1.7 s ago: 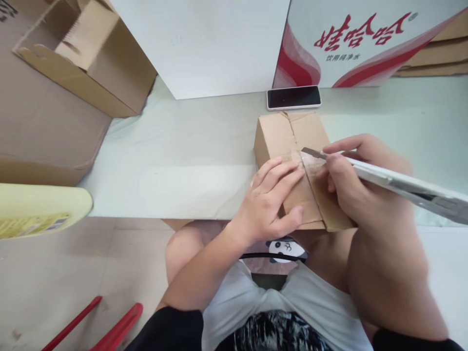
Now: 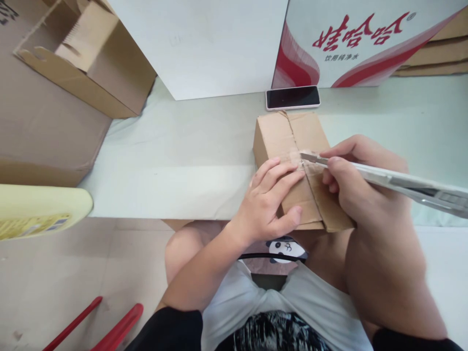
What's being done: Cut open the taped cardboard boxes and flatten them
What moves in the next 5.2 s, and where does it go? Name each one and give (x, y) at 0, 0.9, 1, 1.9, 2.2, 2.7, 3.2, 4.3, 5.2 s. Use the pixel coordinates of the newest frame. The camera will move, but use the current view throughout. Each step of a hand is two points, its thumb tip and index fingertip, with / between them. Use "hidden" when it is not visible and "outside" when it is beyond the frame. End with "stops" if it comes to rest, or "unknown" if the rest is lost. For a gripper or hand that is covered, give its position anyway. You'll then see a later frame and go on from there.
white utility knife: (391, 180) (393, 186) (392, 188) (391, 190) (390, 189) (390, 189) (391, 191) (391, 192) (392, 187)
right hand: (327, 162)/(323, 167) (323, 167)/(320, 170) (328, 169)/(324, 173) (323, 170)/(323, 178) (331, 172)/(327, 180) (331, 174)/(330, 181) (330, 175)/(328, 183) (327, 175)/(326, 181) (329, 165)/(329, 182)

